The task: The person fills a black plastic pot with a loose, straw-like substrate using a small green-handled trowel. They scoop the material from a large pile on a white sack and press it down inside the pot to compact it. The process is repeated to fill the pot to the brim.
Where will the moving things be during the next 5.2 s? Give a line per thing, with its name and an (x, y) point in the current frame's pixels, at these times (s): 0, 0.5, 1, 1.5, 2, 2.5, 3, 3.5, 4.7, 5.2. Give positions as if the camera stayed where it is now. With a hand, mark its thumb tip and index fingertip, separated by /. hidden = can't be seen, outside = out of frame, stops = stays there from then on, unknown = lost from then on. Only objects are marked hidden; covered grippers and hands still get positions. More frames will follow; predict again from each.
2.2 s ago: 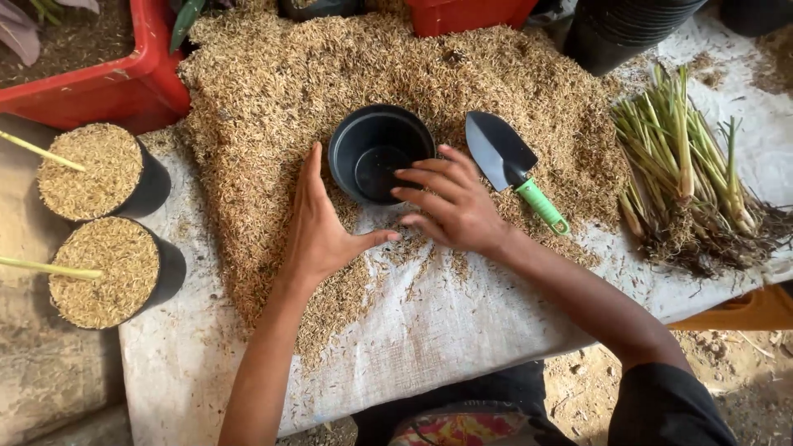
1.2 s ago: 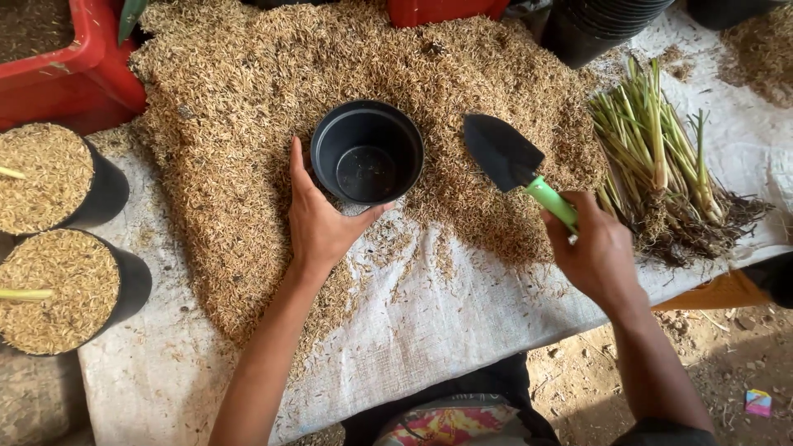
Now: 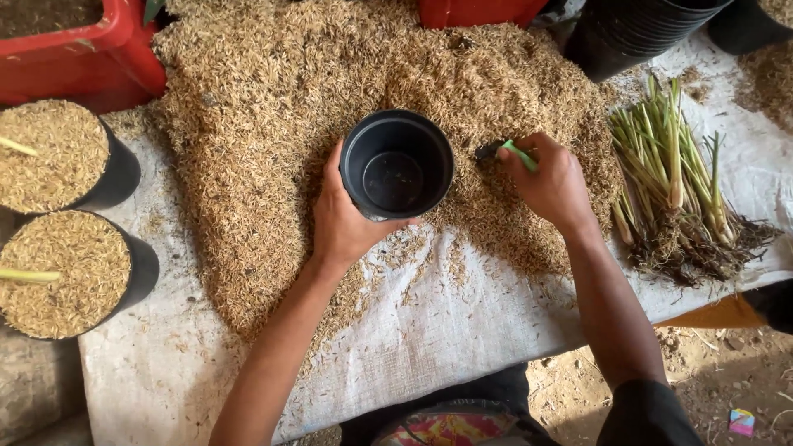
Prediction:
black plastic pot: (396, 165) (397, 169) (397, 169) (400, 172) (399, 171) (399, 172) (402, 176) (404, 179) stops
green-handled trowel: (493, 151) (473, 147) (536, 154) (508, 145) (496, 131) (478, 142) (543, 146) (476, 118) (533, 126) (560, 171)
left hand: (422, 220)/(341, 140) (421, 220)/(344, 142) (418, 218)/(340, 146) (421, 224)/(348, 147) (420, 225)/(347, 147) (421, 225)/(346, 147) (424, 231)/(337, 144) (425, 232)/(346, 139) stops
right hand: (501, 158)/(512, 155) (492, 166)/(502, 150) (553, 176)/(569, 172) (511, 160)/(524, 158) (507, 140)/(509, 141) (504, 168)/(515, 145) (560, 154)/(570, 150) (496, 121)/(500, 123) (551, 137)/(560, 136) (577, 175)/(592, 190)

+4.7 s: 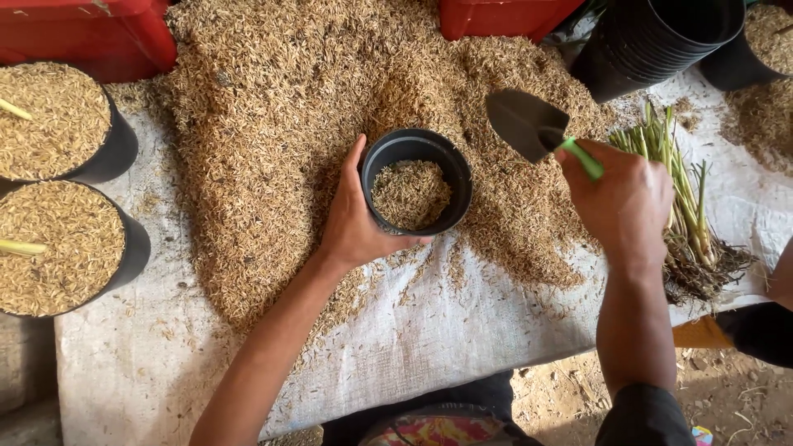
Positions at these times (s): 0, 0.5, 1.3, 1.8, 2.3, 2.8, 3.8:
green-handled trowel: (546, 136) (567, 183) (521, 138) (500, 179) (477, 155) (522, 158) (460, 153)
left hand: (431, 241)/(358, 140) (432, 237)/(362, 139) (433, 239)/(382, 142) (429, 241)/(374, 147) (433, 244)/(383, 145) (431, 240)/(382, 145) (431, 257)/(379, 145)
right hand: (563, 149)/(571, 148) (583, 188)/(595, 204) (536, 148)/(537, 155) (532, 193)/(536, 175) (503, 177)/(509, 155) (510, 193)/(491, 188) (419, 165)/(428, 152)

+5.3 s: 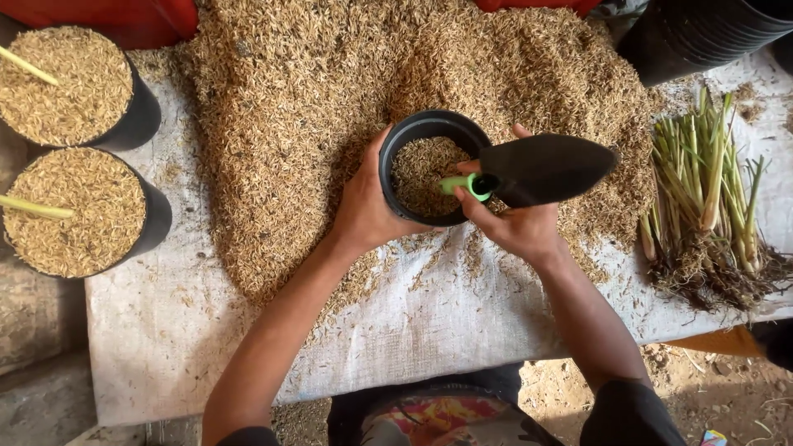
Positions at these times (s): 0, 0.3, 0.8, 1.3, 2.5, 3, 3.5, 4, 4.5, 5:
green-handled trowel: (506, 178) (500, 170) (509, 159) (490, 149) (465, 141) (465, 153) (482, 153) (467, 131) (449, 127) (490, 133)
right hand: (458, 190)/(463, 173) (458, 181)/(466, 162) (466, 162)/(479, 141) (445, 166)/(455, 135) (450, 143)/(455, 151) (453, 161)/(462, 184) (470, 162)/(478, 189) (455, 144)/(472, 177) (443, 142)/(455, 169) (482, 138)/(509, 185)

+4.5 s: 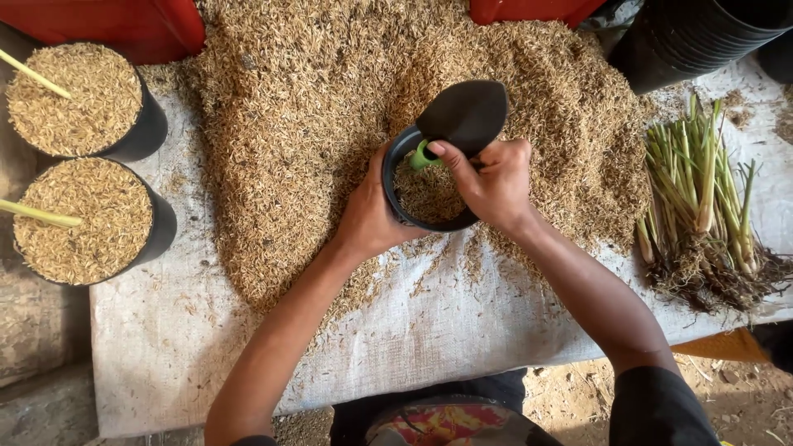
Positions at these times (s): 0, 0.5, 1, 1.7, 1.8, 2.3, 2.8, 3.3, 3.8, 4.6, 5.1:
green-handled trowel: (446, 134) (486, 138) (510, 163) (511, 172) (496, 173) (462, 163) (454, 161) (481, 154) (476, 140) (464, 151) (497, 166)
right hand: (440, 148)/(453, 173) (478, 143)/(506, 188) (499, 165)/(519, 210) (506, 179)/(508, 212) (495, 193)/(502, 219) (453, 179)/(476, 216) (447, 172)/(453, 199) (471, 166)/(476, 192) (465, 151)/(475, 176) (456, 165)/(461, 187) (492, 177)/(502, 209)

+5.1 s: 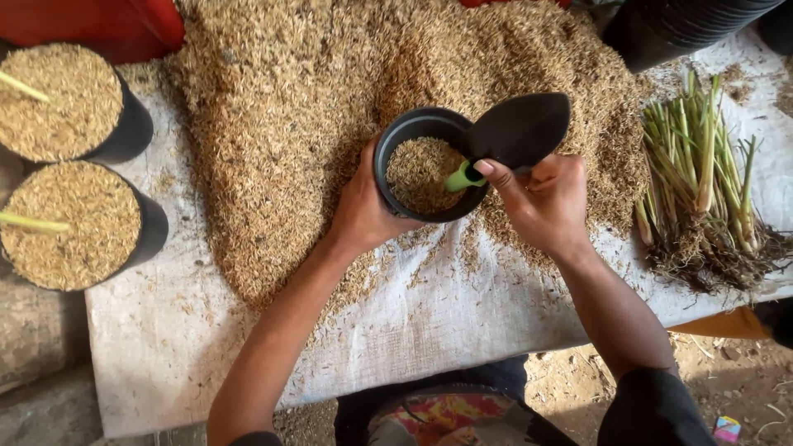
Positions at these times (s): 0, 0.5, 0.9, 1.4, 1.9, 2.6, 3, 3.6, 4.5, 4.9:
green-handled trowel: (491, 154) (495, 143) (482, 139) (476, 140) (465, 146) (455, 181) (462, 176) (485, 165) (507, 155) (471, 179)
right hand: (486, 165)/(497, 197) (490, 153)/(493, 182) (476, 146)/(482, 181) (466, 138)/(477, 180) (450, 155)/(452, 174) (440, 195)/(445, 193) (442, 180)/(462, 211) (475, 172)/(487, 197) (489, 159)/(494, 174) (467, 183)/(478, 184)

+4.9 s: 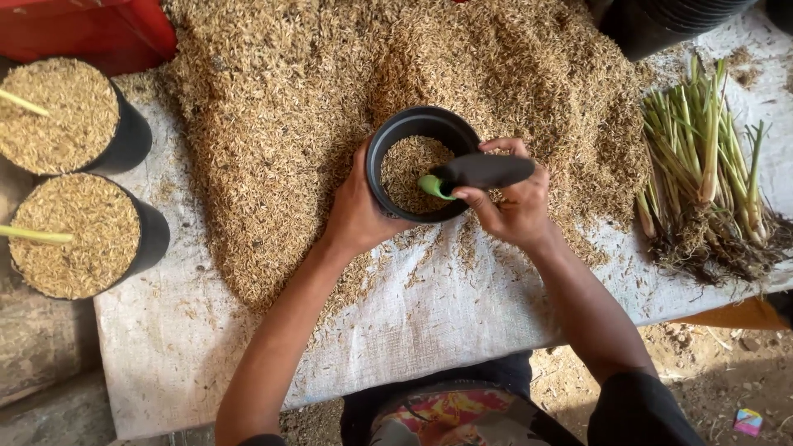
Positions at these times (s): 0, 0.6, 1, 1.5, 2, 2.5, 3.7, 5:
green-handled trowel: (461, 177) (487, 156) (475, 165) (454, 183) (464, 181) (502, 159) (454, 181) (477, 164)
right hand: (457, 181)/(469, 181) (476, 166)/(501, 194) (466, 174)/(476, 176) (447, 189)/(450, 191) (455, 192)/(464, 194) (502, 171)/(508, 188) (443, 190)/(445, 186) (473, 172)/(496, 209)

